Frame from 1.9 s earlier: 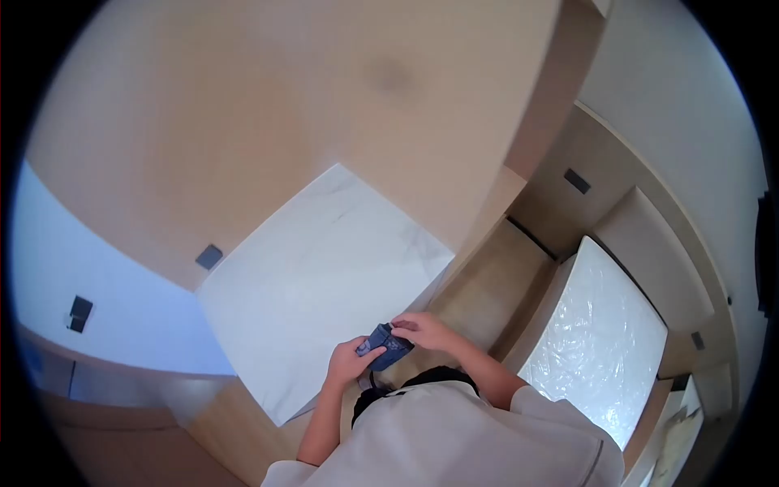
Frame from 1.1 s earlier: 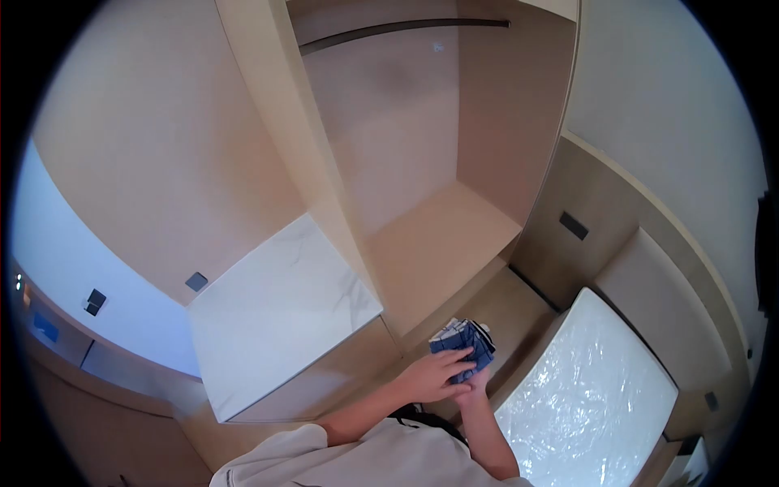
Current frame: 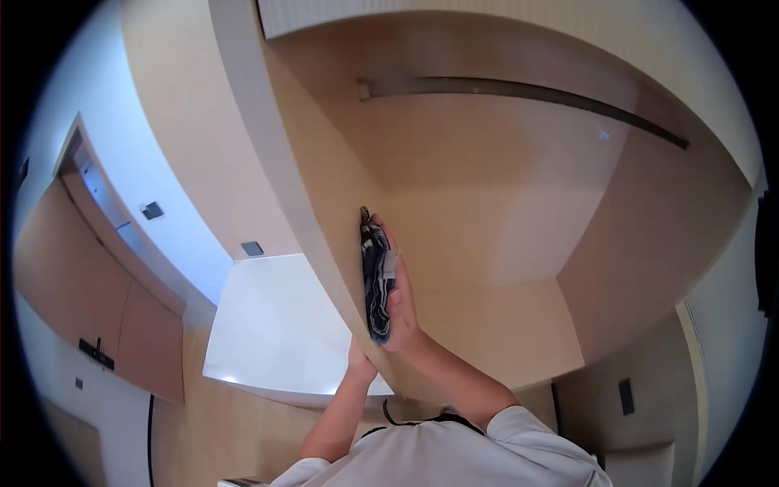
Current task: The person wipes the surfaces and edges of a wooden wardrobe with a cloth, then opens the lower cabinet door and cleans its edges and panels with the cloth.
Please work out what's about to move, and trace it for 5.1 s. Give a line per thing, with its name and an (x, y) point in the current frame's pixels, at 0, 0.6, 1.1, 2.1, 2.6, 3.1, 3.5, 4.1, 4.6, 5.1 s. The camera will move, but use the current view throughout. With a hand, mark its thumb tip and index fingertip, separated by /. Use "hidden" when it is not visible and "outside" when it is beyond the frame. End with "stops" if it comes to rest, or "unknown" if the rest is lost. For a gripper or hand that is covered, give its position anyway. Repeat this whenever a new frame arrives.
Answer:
blue cleaning cloth: (376, 278) (352, 126) (324, 129) (312, 168) (310, 209) (282, 155) (280, 160) (376, 348) (393, 381) (397, 387)
left hand: (364, 320)/(375, 300) (374, 349)/(345, 318) (372, 340)/(340, 321) (357, 348)/(348, 318) (334, 349)/(349, 308) (336, 343)/(358, 314) (339, 333)/(354, 309) (376, 346)/(378, 362) (368, 375)/(371, 386) (335, 383)/(341, 390)
right hand: (397, 288)/(379, 226) (370, 127)/(360, 86) (336, 139)/(325, 88) (293, 190)/(319, 98) (311, 248)/(316, 119) (224, 160)/(311, 80) (208, 130)/(305, 106) (362, 335)/(390, 323) (383, 375)/(404, 362) (386, 378)/(407, 374)

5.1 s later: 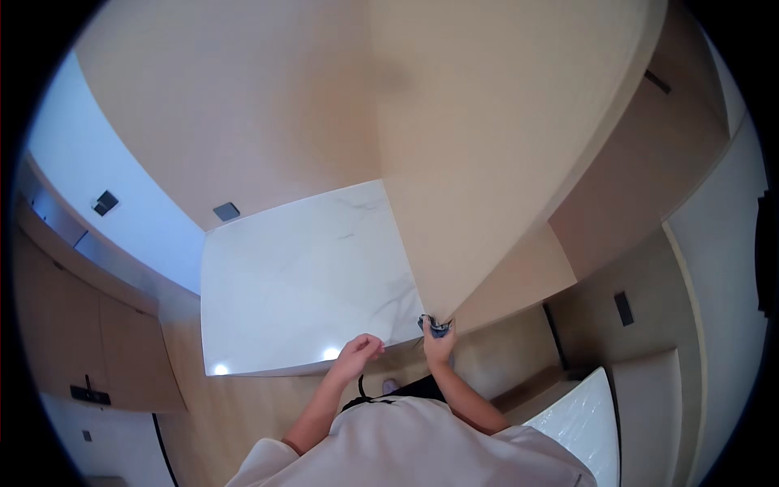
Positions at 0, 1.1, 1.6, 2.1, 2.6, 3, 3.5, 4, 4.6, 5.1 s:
blue cleaning cloth: (436, 326) (388, 350) (407, 335) (356, 283) (357, 251) (393, 223) (400, 220) (413, 308) (419, 342) (415, 308)
left hand: (377, 339)/(383, 345) (396, 361)/(386, 340) (388, 334)/(374, 316) (336, 281)/(356, 261) (328, 234)/(360, 226) (373, 217)/(377, 207) (399, 219)/(396, 208) (419, 309)/(415, 291) (429, 359)/(419, 331) (418, 314)/(407, 284)
right hand: (424, 319)/(442, 310) (404, 338)/(398, 326) (405, 335)/(408, 319) (423, 344)/(411, 334) (530, 388)/(567, 377) (528, 485)/(558, 471) (527, 462)/(555, 449) (509, 414)/(537, 404) (496, 371)/(527, 357) (502, 393)/(535, 373)

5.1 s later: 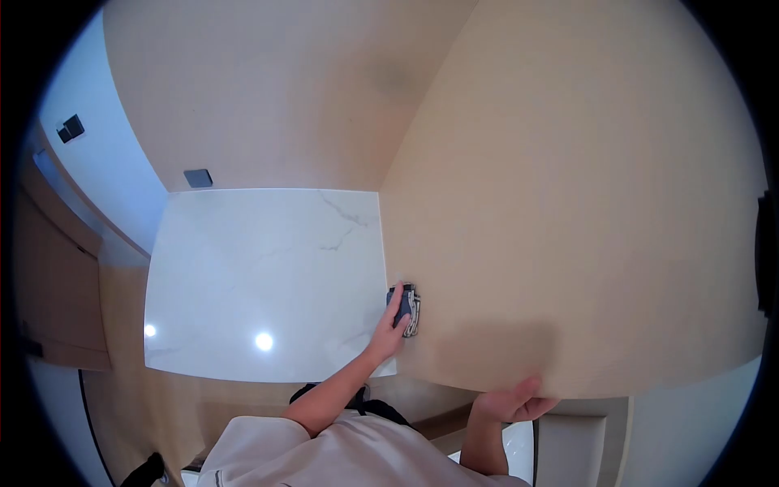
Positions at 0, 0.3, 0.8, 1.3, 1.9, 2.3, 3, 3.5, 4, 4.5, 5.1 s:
blue cleaning cloth: (405, 309) (409, 308) (488, 275) (434, 295) (431, 300) (428, 344) (624, 233) (593, 240) (641, 202) (632, 221) (625, 195)
left hand: (409, 316)/(399, 284) (415, 309)/(404, 283) (489, 279)/(484, 236) (437, 309)/(428, 265) (438, 325)/(421, 299) (418, 346)/(419, 338) (653, 185)/(619, 130) (617, 252)/(612, 186) (663, 236)/(649, 147) (623, 210)/(626, 155) (599, 197)/(599, 140)
right hand: (529, 386)/(549, 370) (525, 384)/(551, 365) (523, 316)/(548, 293) (486, 308)/(489, 293) (439, 334)/(438, 325) (438, 348)/(442, 357) (676, 215)/(668, 206) (594, 278)/(600, 242) (649, 220)/(644, 182) (647, 240)/(645, 206) (629, 199)/(627, 188)

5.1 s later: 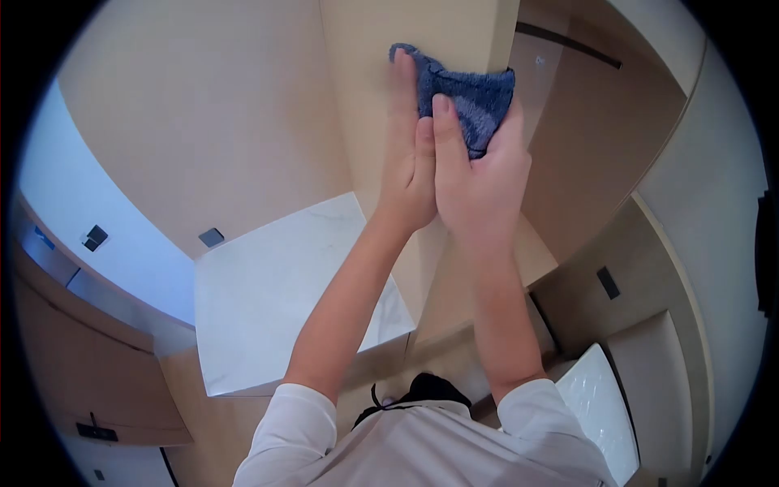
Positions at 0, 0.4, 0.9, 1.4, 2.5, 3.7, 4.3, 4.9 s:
blue cleaning cloth: (465, 103) (438, 210) (427, 258) (418, 281) (419, 268) (452, 344) (455, 194) (375, 64)
left hand: (433, 123)/(415, 72) (418, 216)/(402, 168) (415, 260)/(404, 223) (410, 288)/(400, 261) (420, 273)/(396, 241) (456, 248)/(411, 211) (436, 253)/(408, 214) (427, 257)/(399, 227)
right hand: (438, 105)/(465, 96) (422, 214)/(458, 185) (417, 261)/(439, 244) (412, 289)/(425, 272) (417, 272)/(432, 252) (453, 336)/(451, 324) (484, 232)/(457, 174) (391, 45)/(361, 38)

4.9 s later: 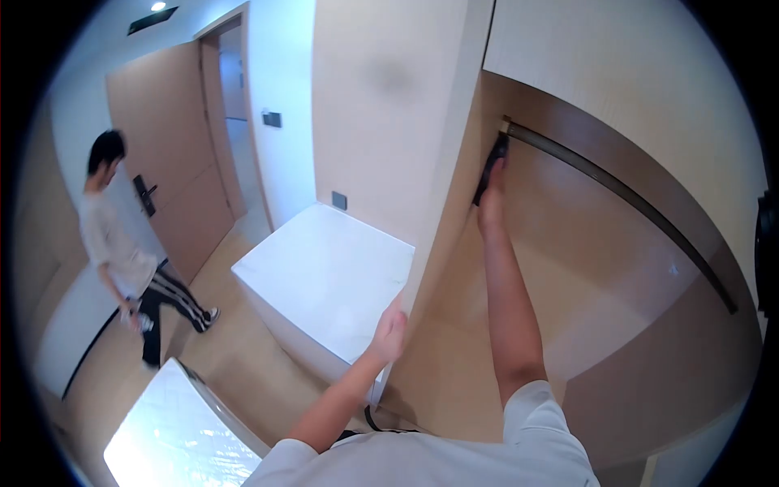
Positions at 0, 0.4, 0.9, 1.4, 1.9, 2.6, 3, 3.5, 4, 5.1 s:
blue cleaning cloth: (489, 168) (468, 205) (435, 290) (455, 261) (472, 214) (416, 338) (395, 370) (377, 413) (365, 419) (394, 383)
left hand: (401, 314)/(415, 288) (389, 308)/(409, 304) (382, 311)/(410, 305) (384, 319)/(403, 318) (392, 319)/(406, 330) (387, 350)/(391, 339) (373, 390)/(385, 385) (366, 434)/(371, 415) (347, 412)/(361, 406) (393, 387)/(387, 369)
right hand: (503, 159)/(497, 143) (450, 232)/(480, 179) (417, 310)/(444, 261) (458, 259)/(466, 229) (476, 205)/(488, 171) (399, 347)/(425, 325) (383, 370)/(407, 356) (391, 419)/(400, 404) (353, 427)/(375, 410) (388, 396)/(390, 396)

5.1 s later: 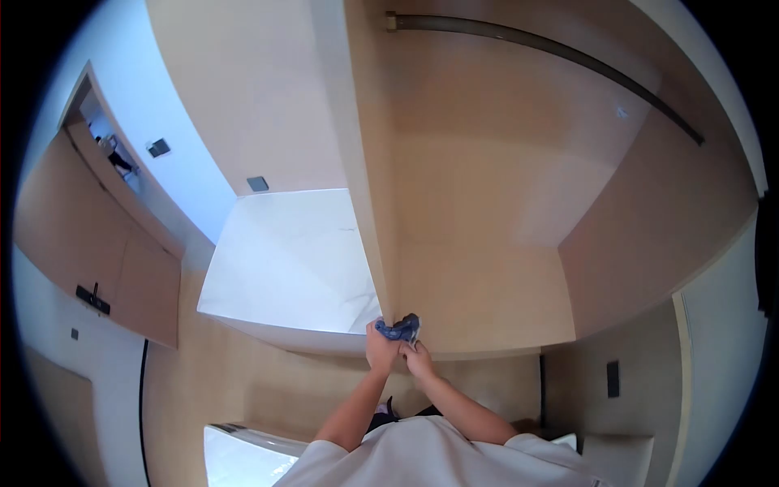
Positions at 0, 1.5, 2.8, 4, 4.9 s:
blue cleaning cloth: (400, 329) (343, 386) (268, 343) (314, 407) (304, 403)
wooden cabinet door: (263, 335) (263, 335) (263, 335) (248, 353) (249, 348)
left hand: (401, 334)/(386, 320) (339, 396)/(332, 385) (239, 352)/(240, 337) (238, 389)/(239, 386) (237, 389)/(233, 383)
right hand: (402, 344)/(404, 343) (348, 391)/(344, 375) (277, 352)/(272, 336) (315, 404)/(315, 399) (303, 404)/(306, 396)

